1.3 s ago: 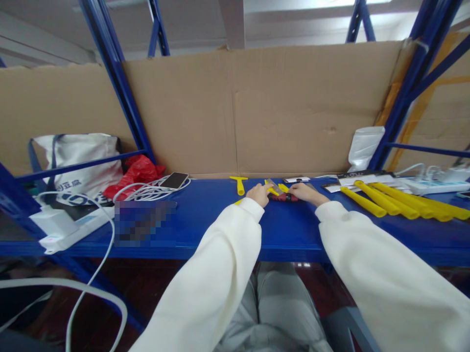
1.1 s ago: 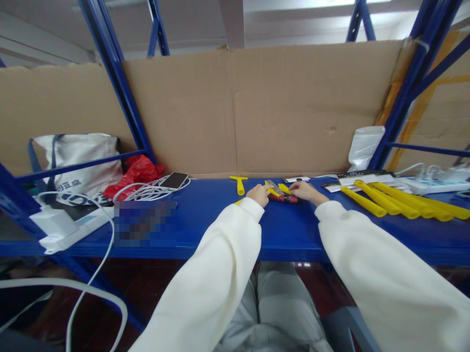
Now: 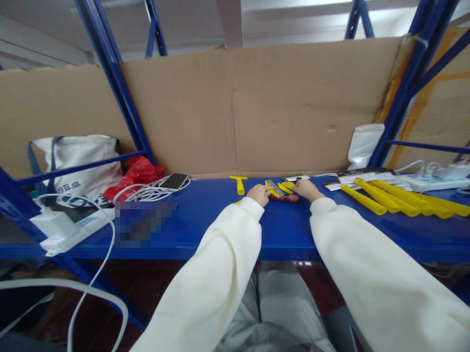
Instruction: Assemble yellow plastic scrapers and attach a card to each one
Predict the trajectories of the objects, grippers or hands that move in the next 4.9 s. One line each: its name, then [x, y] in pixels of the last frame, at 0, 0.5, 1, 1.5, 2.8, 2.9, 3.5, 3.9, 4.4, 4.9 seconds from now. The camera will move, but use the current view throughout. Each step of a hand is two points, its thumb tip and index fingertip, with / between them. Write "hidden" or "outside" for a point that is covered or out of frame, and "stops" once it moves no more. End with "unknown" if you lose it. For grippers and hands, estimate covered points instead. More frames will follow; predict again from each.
yellow scraper clamp plate: [289, 184] [290, 185] [293, 180] [292, 179] [277, 183] [277, 183] [277, 182] [277, 182] [275, 182] [279, 187]
right hand: [294, 187]/[295, 189] [295, 190]/[293, 191] [295, 177]/[293, 177] [295, 182]/[292, 183] [280, 183]/[279, 185] [280, 184]/[279, 186] [276, 180]/[281, 182] [270, 184]/[279, 188] [273, 184]/[279, 188] [303, 188]/[300, 185]

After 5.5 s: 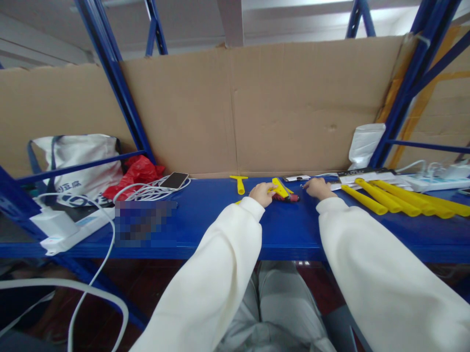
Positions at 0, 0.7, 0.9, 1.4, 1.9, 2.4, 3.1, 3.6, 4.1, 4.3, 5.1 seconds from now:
yellow scraper with metal blade: [276, 190] [277, 191] [277, 191] [280, 193] [281, 193] [270, 186] [268, 186] [266, 185] [262, 173] [261, 190] [263, 198]
yellow scraper clamp plate: [280, 188] [281, 188] [281, 188] [283, 191] [284, 191] [274, 182] [272, 183] [272, 182] [265, 163] [262, 171] hidden
left hand: [273, 193]/[277, 187] [273, 192]/[277, 187] [273, 193]/[277, 188] [275, 194]/[280, 191] [277, 194]/[282, 191] [268, 188]/[272, 183] [265, 191]/[268, 179] [264, 189]/[268, 178] [270, 171]/[269, 172] [271, 177]/[266, 178] [275, 186]/[271, 184]
right hand: [307, 188]/[301, 188] [295, 186]/[295, 188] [285, 180]/[285, 182] [278, 183]/[280, 185] [280, 182]/[282, 181] [274, 186]/[278, 189] [270, 186]/[274, 190] [299, 183]/[295, 178] [306, 187]/[302, 185] [308, 187]/[305, 188] [279, 177]/[285, 176]

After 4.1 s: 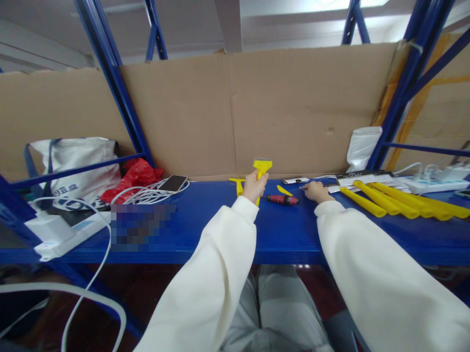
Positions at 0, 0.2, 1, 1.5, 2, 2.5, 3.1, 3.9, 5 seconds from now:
yellow scraper with metal blade: [260, 176] [259, 193] [261, 201] [262, 201] [263, 201] [259, 200] stops
red and black screwdriver: [280, 198] [280, 198] [280, 198] [280, 198] [280, 198] [279, 199] [277, 186] [290, 172] [290, 173]
left hand: [269, 174]/[267, 175] [270, 180]/[264, 181] [274, 189]/[270, 187] [273, 191]/[272, 188] [273, 191]/[273, 189] [270, 186]/[263, 186] [263, 186]/[257, 186] [261, 189]/[260, 186] [261, 191]/[262, 189]
right hand: [305, 190]/[300, 188] [307, 190]/[304, 190] [277, 180]/[283, 179] [272, 185]/[278, 182] [275, 185]/[276, 180] [277, 199]/[282, 196] [281, 180]/[289, 184] [305, 155]/[305, 163] [301, 157]/[305, 161]

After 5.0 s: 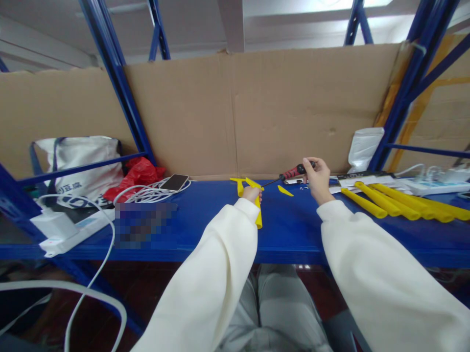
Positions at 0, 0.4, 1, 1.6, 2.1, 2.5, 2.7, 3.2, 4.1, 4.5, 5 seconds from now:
right hand: [302, 157]/[306, 161] [304, 155]/[305, 162] [304, 155]/[306, 163] [304, 156]/[310, 166] stops

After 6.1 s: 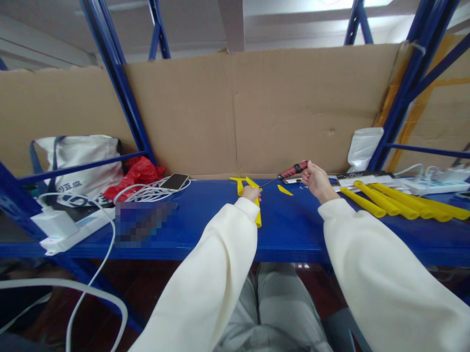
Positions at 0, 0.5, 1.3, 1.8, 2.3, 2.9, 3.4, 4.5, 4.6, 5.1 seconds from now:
yellow scraper with metal blade: [257, 200] [257, 200] [257, 201] [258, 200] [258, 202] [260, 196] [263, 191] [266, 190] stops
red and black screwdriver: [289, 172] [289, 172] [288, 175] [291, 181] [271, 197] [275, 200] stops
left hand: [262, 190]/[262, 189] [260, 191]/[262, 189] [260, 190]/[261, 188] [262, 190]/[263, 188] [259, 190]/[262, 188] [266, 191]/[263, 178] [265, 195]/[270, 183] [266, 195]/[273, 183] [266, 195]/[273, 184] [269, 195]/[276, 185]
right hand: [303, 155]/[305, 165] [303, 155]/[308, 167] [298, 159]/[308, 170] [301, 160]/[313, 169] [278, 191]/[286, 194] [287, 191]/[288, 192] [305, 190]/[298, 185] [298, 189]/[299, 190] [290, 183]/[292, 185] [278, 184]/[278, 186]

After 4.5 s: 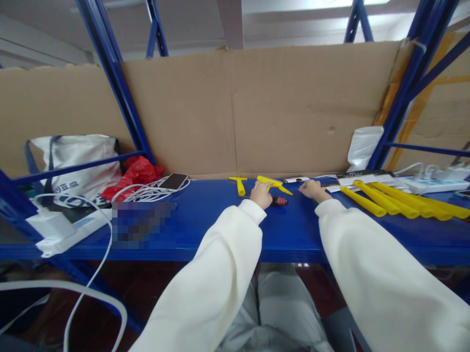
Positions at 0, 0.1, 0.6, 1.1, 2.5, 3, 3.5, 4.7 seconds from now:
yellow scraper with metal blade: [267, 190] [267, 189] [270, 188] [268, 186] [264, 198] [264, 198] [264, 200] [269, 200]
left hand: [267, 194]/[273, 183] [267, 195]/[274, 183] [270, 195]/[277, 185] [268, 194]/[277, 183] [269, 191]/[266, 178] [271, 190]/[266, 178] [270, 191]/[266, 179] [279, 192]/[277, 180]
right hand: [298, 189]/[299, 190] [290, 183]/[292, 185] [278, 183]/[279, 186] [280, 182]/[281, 182] [308, 190]/[303, 185] [308, 188]/[306, 189] [306, 188]/[305, 189] [277, 178]/[279, 180]

